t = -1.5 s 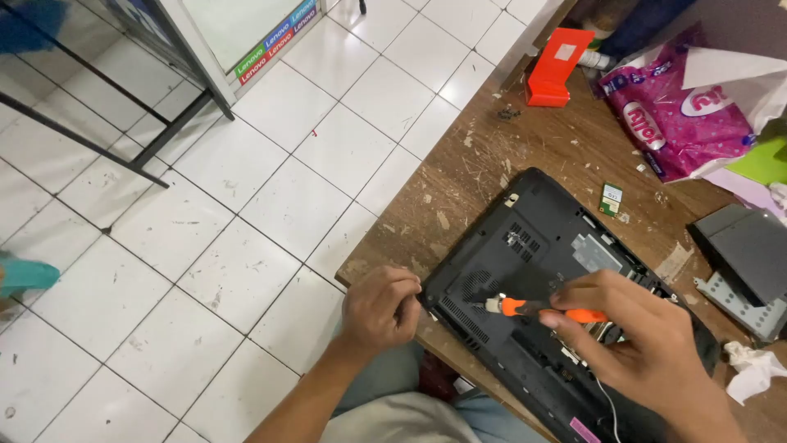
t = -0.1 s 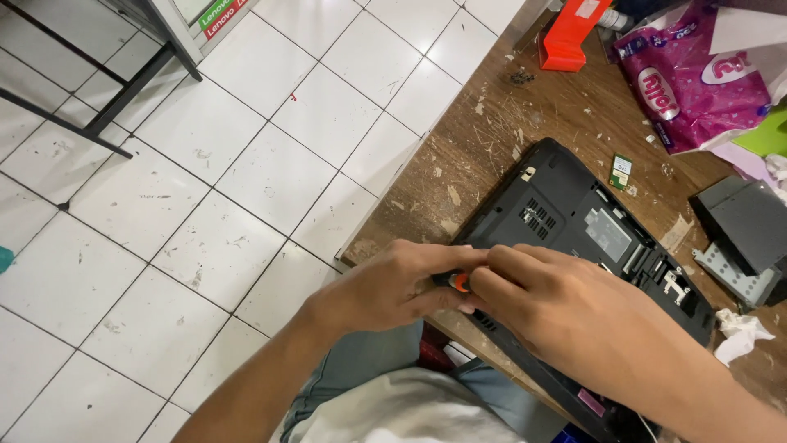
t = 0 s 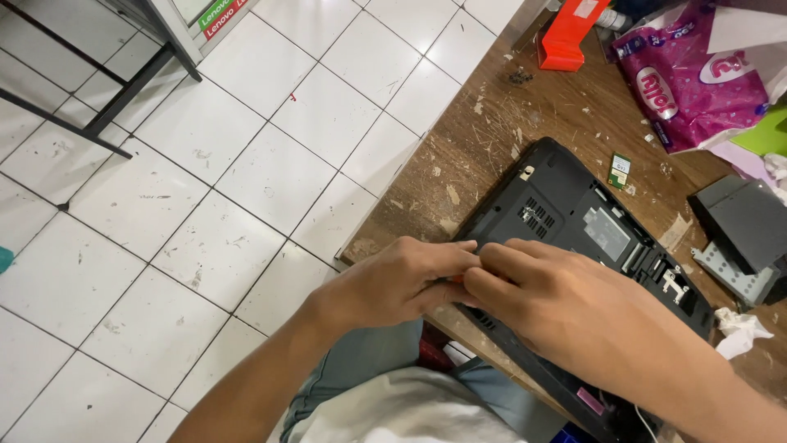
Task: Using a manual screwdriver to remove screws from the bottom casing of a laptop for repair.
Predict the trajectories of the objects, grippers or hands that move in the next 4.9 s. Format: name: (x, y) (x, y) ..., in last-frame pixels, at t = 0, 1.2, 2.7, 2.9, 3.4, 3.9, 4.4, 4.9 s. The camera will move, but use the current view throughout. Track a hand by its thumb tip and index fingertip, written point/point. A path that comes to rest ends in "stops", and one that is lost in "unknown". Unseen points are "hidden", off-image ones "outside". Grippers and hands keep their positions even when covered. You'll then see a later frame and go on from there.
orange and black screwdriver: (460, 279) (471, 273) (470, 277) (472, 279) (469, 277) (486, 269) (468, 279) (474, 274)
left hand: (470, 289)/(479, 278) (493, 272)/(453, 269) (509, 303)/(452, 263) (523, 325)/(506, 262) (512, 307)/(483, 267) (529, 300)/(465, 265) (476, 305)/(443, 257) (506, 277)/(452, 255)
right hand: (511, 298)/(505, 312) (518, 290)/(519, 291) (476, 297)/(487, 259) (477, 298)/(508, 275) (471, 298)/(512, 290) (474, 287)/(526, 280) (450, 290)/(500, 296) (463, 285)/(481, 260)

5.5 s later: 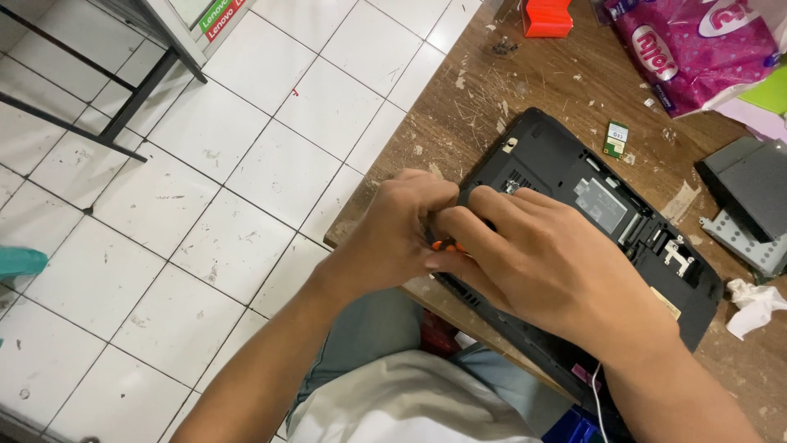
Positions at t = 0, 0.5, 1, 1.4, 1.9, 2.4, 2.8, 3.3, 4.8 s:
orange and black screwdriver: (448, 246) (433, 247) (431, 249) (429, 248) (432, 250) (435, 251) (464, 243) (461, 240) (439, 242)
left hand: (459, 264)/(426, 229) (471, 244)/(422, 232) (438, 248)/(409, 233) (459, 272)/(425, 261) (458, 273)/(442, 252) (461, 273)/(446, 252) (467, 286)/(456, 257) (468, 292)/(457, 248) (466, 248)/(426, 231)
right hand: (435, 259)/(458, 237) (430, 257)/(441, 232) (427, 262)/(438, 230) (425, 272)/(445, 254) (433, 262)/(449, 251) (433, 262)/(455, 255) (454, 256)/(454, 269) (457, 260)/(458, 265) (436, 250)/(459, 237)

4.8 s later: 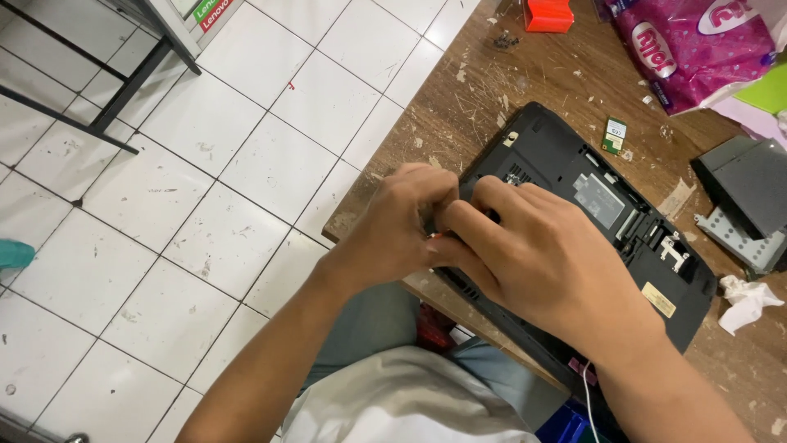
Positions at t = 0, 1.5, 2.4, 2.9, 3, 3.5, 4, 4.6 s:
orange and black screwdriver: (443, 234) (449, 229) (441, 237) (446, 243) (452, 235) (463, 235) (448, 235) (451, 233)
left hand: (469, 240)/(429, 222) (485, 243)/(441, 222) (479, 251)/(422, 220) (483, 263)/(438, 233) (487, 250)/(434, 222) (494, 253)/(433, 221) (482, 248)/(423, 223) (484, 247)/(425, 213)
right hand: (440, 241)/(463, 229) (444, 242)/(475, 229) (442, 252)/(451, 235) (440, 252)/(450, 239) (441, 249)/(457, 230) (441, 249)/(454, 227) (448, 242)/(457, 234) (446, 244)/(462, 224)

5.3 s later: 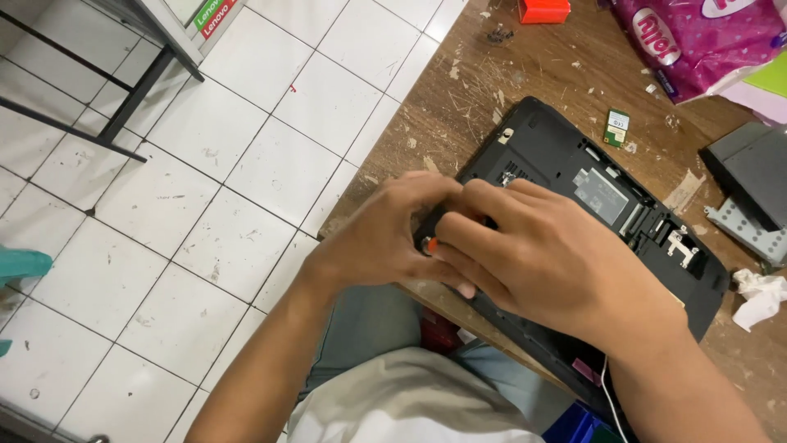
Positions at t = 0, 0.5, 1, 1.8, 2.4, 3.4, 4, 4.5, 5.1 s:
left hand: (475, 293)/(480, 218) (479, 292)/(448, 229) (465, 250)/(423, 231) (484, 270)/(425, 220) (477, 279)/(455, 222) (478, 311)/(443, 227) (414, 199)/(403, 219) (400, 187)/(392, 201) (408, 188)/(400, 203)
right hand: (444, 248)/(467, 249) (432, 261)/(465, 248) (438, 260)/(455, 253) (433, 255)/(448, 234) (428, 260)/(454, 244) (444, 249)/(466, 255) (463, 254)/(451, 265) (450, 259)/(438, 264) (437, 276)/(442, 234)

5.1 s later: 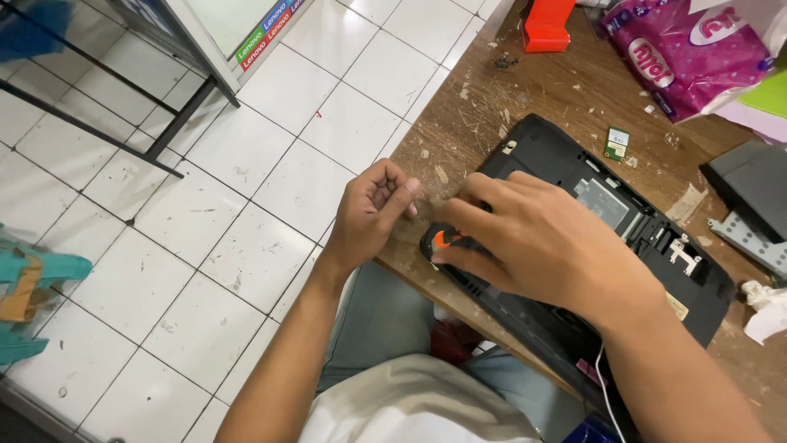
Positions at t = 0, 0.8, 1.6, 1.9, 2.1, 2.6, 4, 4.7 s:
orange and black screwdriver: (453, 235) (461, 247) (503, 170) (504, 152) (504, 155) (498, 161) (649, 92) (642, 93)
tiny laptop screw: hidden hidden (436, 211) (428, 188) (428, 190) (427, 194) hidden hidden
left hand: (418, 185)/(411, 199) (417, 187)/(415, 203) (426, 205)/(433, 208) (429, 207)/(422, 192) (428, 203)/(418, 190) (430, 203)/(421, 194) (495, 86)/(494, 90) (510, 46)/(513, 47)
right hand: (440, 256)/(446, 221) (463, 247)/(472, 243) (504, 174)/(513, 154) (511, 141)/(520, 134) (509, 141)/(516, 137) (498, 150)/(508, 145) (659, 73)/(666, 88) (646, 77)/(656, 91)

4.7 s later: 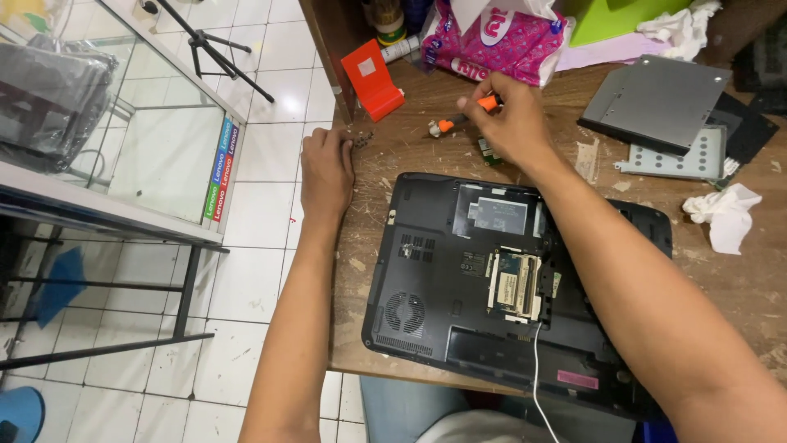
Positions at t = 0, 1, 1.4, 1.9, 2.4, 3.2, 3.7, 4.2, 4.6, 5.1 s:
orange and black screwdriver: (467, 114) (466, 116) (465, 118) (446, 134) (590, 268) (784, 338) (775, 297) outside outside outside
white antenna wire: (536, 384) (536, 384) (536, 384) (536, 384) (536, 384) (495, 233) (480, 231) (498, 217) (491, 223) (482, 232)
left hand: (345, 140)/(350, 138) (342, 141)/(346, 135) (344, 165)/(340, 144) (360, 269)/(360, 254) (433, 341)/(449, 335) (539, 329)/(532, 263) (541, 313)/(532, 271) (572, 311)/(541, 251) (564, 318)/(532, 262) (560, 329)/(523, 271)
right hand: (460, 102)/(476, 106) (467, 113)/(473, 111) (465, 114)/(472, 110) (438, 116)/(459, 123) (585, 242)/(614, 261) outside outside outside outside outside

